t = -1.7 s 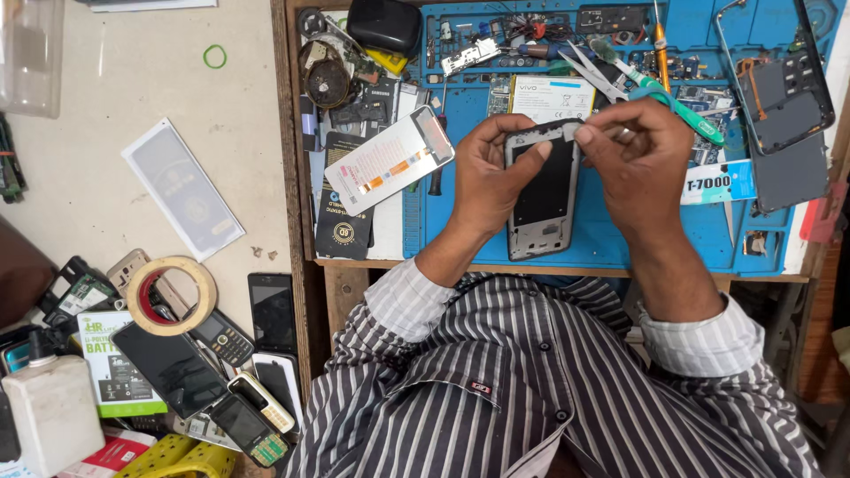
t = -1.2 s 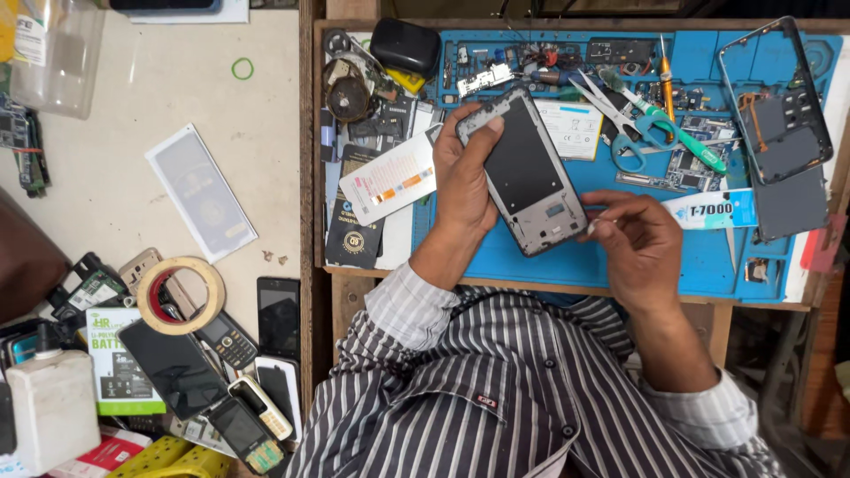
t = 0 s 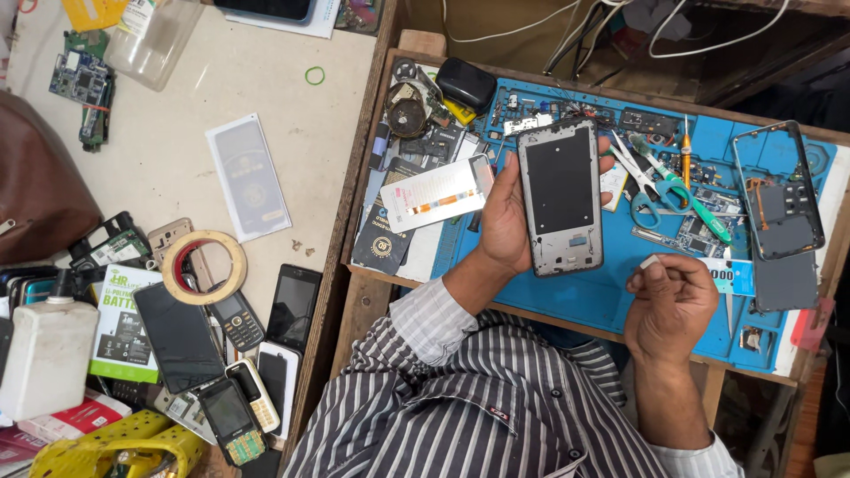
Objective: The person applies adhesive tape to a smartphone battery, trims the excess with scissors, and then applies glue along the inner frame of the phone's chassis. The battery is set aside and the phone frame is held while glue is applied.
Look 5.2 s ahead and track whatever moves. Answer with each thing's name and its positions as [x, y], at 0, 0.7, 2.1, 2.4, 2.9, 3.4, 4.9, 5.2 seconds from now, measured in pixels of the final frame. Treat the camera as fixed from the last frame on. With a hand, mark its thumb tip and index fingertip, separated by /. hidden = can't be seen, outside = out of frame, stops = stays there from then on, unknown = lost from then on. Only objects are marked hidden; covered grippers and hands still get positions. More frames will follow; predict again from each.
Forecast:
grey and black phone chassis: [562, 198] [570, 207] [555, 226] [573, 242] [584, 264] [574, 254] [568, 257] [576, 255]
white and blue T-7000 glue tube: [725, 276] [725, 276] [725, 276] [725, 276] [744, 224] [632, 249] [633, 247] [642, 247]
small white paper scrap: [648, 262] [645, 266] [722, 136] stops
small black glue cap: hidden hidden [677, 268] [677, 268] hidden hidden [643, 257] [646, 261]
left hand: [508, 149]/[581, 138] [521, 154]/[595, 147] [524, 175]/[590, 183] [536, 183]/[611, 200] [582, 253]/[626, 228] [580, 247]/[618, 219] [570, 237]/[618, 214] [579, 238]/[624, 211]
right hand: [658, 268]/[657, 264] [652, 270]/[656, 266] [782, 152]/[808, 126] [682, 310]/[688, 262] [756, 278]/[764, 273] [671, 264]/[655, 280] [647, 262]/[633, 257] [638, 270]/[649, 258]

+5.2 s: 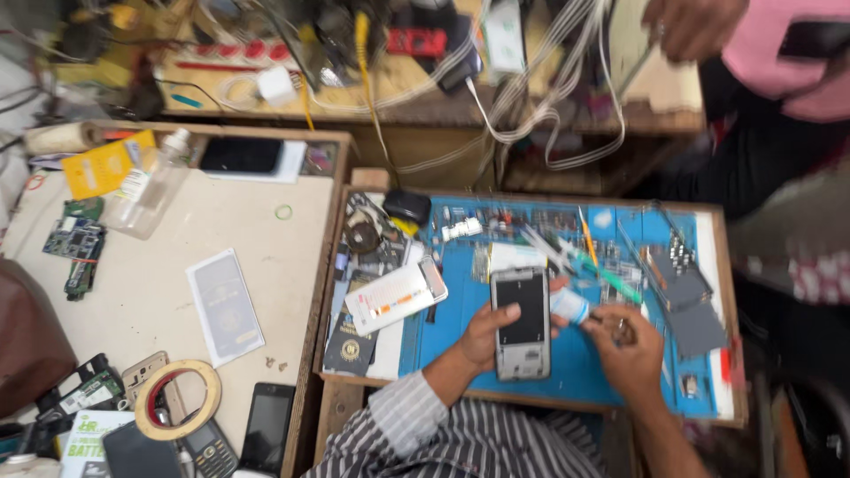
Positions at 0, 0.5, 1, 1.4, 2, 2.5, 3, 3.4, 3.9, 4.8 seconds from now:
grey and black phone chassis: [521, 323] [515, 299] [503, 297] [506, 299] [513, 309] [503, 313] [485, 286] [486, 287] [489, 281] [510, 305]
white and blue T-7000 glue tube: [568, 305] [572, 270] [552, 265] [551, 271] [562, 281] [554, 308] [533, 261] [532, 261] [532, 255] [544, 294]
left hand: [515, 308]/[550, 279] [496, 279]/[531, 251] [477, 272]/[522, 246] [483, 276]/[528, 249] [510, 286]/[534, 265] [482, 268]/[536, 266] [450, 256]/[502, 237] [453, 257]/[503, 236] [457, 254]/[505, 231] [477, 263]/[537, 265]
right hand: [591, 329]/[597, 316] [629, 318]/[630, 310] [670, 317]/[681, 301] [591, 292]/[595, 285] [590, 303]/[601, 312] [592, 344]/[594, 343] [605, 281]/[602, 275] [603, 282]/[610, 265] [678, 279]/[675, 277] [602, 289]/[601, 268]

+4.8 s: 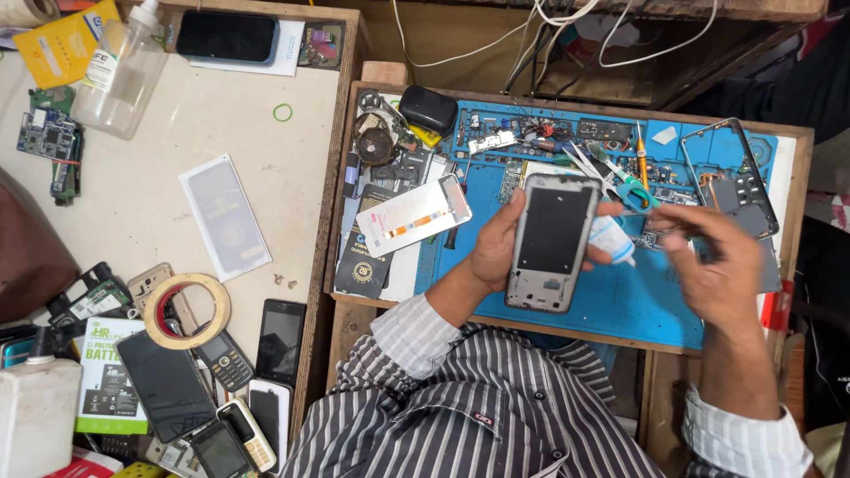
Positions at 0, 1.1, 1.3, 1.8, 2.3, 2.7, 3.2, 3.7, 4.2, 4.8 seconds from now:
grey and black phone chassis: [551, 243] [586, 248] [580, 249] [583, 254] [570, 243] [563, 243] stops
white and blue T-7000 glue tube: [610, 239] [720, 226] [704, 232] [708, 249] [709, 255] [645, 259] [612, 252] [612, 252] stops
left hand: [520, 191]/[590, 201] [587, 232]/[626, 201] [580, 236]/[623, 203] [578, 247]/[628, 215] [514, 195]/[608, 200] [504, 193]/[591, 199] [504, 198]/[587, 200] [507, 203]/[582, 207] [509, 203]/[586, 206] [511, 205]/[590, 205]
right hand: [659, 236]/[663, 211] [753, 223]/[713, 204] [754, 226]/[709, 207] [737, 239]/[670, 235] [749, 251]/[679, 237] [649, 255]/[612, 211] [610, 241]/[583, 204] [609, 242]/[581, 205] [607, 243]/[578, 207] [601, 241]/[575, 207]

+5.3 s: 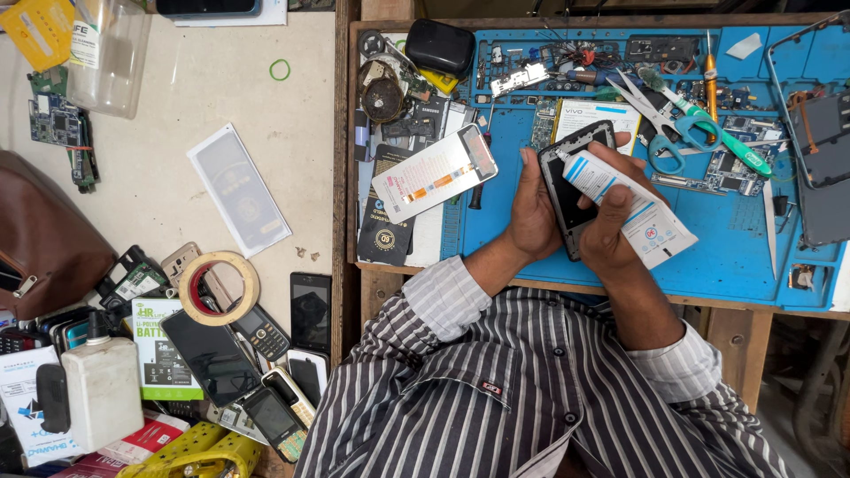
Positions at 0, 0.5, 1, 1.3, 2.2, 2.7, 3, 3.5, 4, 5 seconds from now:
white and blue T-7000 glue tube: [627, 206] [622, 207] [617, 209] [616, 209] [621, 206] [613, 205] [608, 205] [605, 208] [605, 211] [643, 223]
left hand: [521, 150]/[617, 144] [518, 148]/[616, 143] [519, 149]/[615, 144] [518, 149]/[614, 145] [533, 146]/[613, 145] [529, 141]/[619, 145] [528, 138]/[620, 145] [526, 137]/[619, 144] [525, 135]/[619, 141] [524, 129]/[624, 140]
right hand: [621, 191]/[595, 148] [615, 192]/[589, 149] [610, 191]/[582, 152] [609, 189]/[581, 152] [612, 182]/[582, 156] [612, 184]/[582, 160] [606, 185]/[581, 160] [603, 191]/[582, 166] [601, 194]/[581, 172] [623, 201]/[596, 176]

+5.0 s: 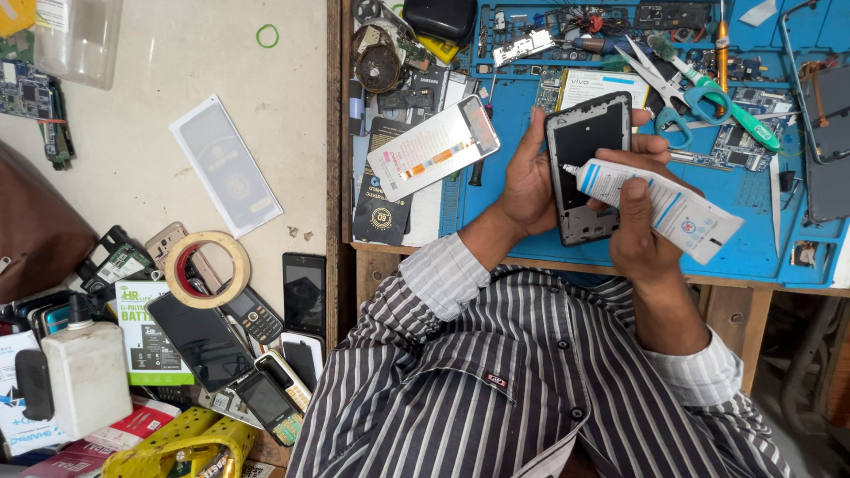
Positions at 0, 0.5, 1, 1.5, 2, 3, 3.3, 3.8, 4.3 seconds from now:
grey and black phone chassis: [591, 169] [592, 164] [591, 167] [589, 166] [590, 165] [584, 167] [568, 182] [573, 191] [574, 192]
white and blue T-7000 glue tube: [656, 206] [641, 200] [626, 201] [636, 201] [635, 198] [667, 206] [675, 219] [621, 214] [619, 217]
left hand: [531, 104]/[638, 117] [531, 104]/[634, 117] [533, 108]/[634, 119] [528, 103]/[631, 113] [529, 105]/[629, 115] [521, 100]/[623, 111] [547, 104]/[630, 116] [574, 116]/[626, 130] [579, 114]/[630, 127]
right hand: [637, 183]/[607, 155] [622, 173]/[596, 149] [612, 175]/[589, 155] [621, 175]/[590, 153] [621, 175]/[589, 153] [652, 186]/[616, 160] [639, 201]/[616, 162] [589, 194]/[577, 167] [585, 195]/[577, 171]

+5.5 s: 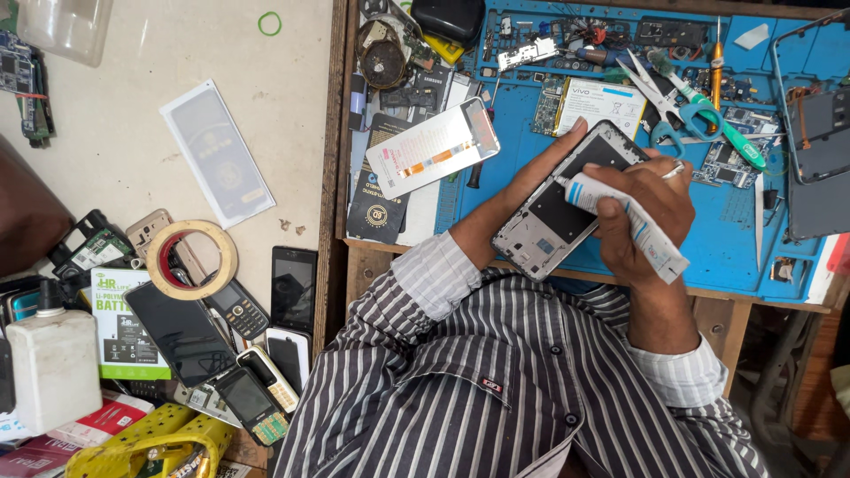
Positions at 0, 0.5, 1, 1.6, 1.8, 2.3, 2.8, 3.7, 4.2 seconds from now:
grey and black phone chassis: [571, 199] [569, 201] [570, 200] [569, 202] [569, 203] [569, 203] [569, 202] [588, 182] [573, 181]
white and blue T-7000 glue tube: [627, 220] [629, 221] [630, 221] [647, 208] [649, 208] [649, 210] [631, 221] [697, 229] [651, 219]
left hand: [579, 122]/[626, 132] [578, 125]/[626, 150] [580, 120]/[629, 150] [578, 126]/[630, 156] [581, 124]/[632, 155] [583, 127]/[632, 158] [580, 125]/[626, 145] [566, 113]/[631, 134] [554, 107]/[623, 115]
right hand: [596, 193]/[590, 170] [598, 196]/[591, 171] [601, 195]/[594, 170] [622, 179]/[614, 161] [626, 181]/[616, 156] [628, 181]/[615, 158] [604, 195]/[597, 169] [680, 213]/[654, 170] [621, 190]/[597, 170]

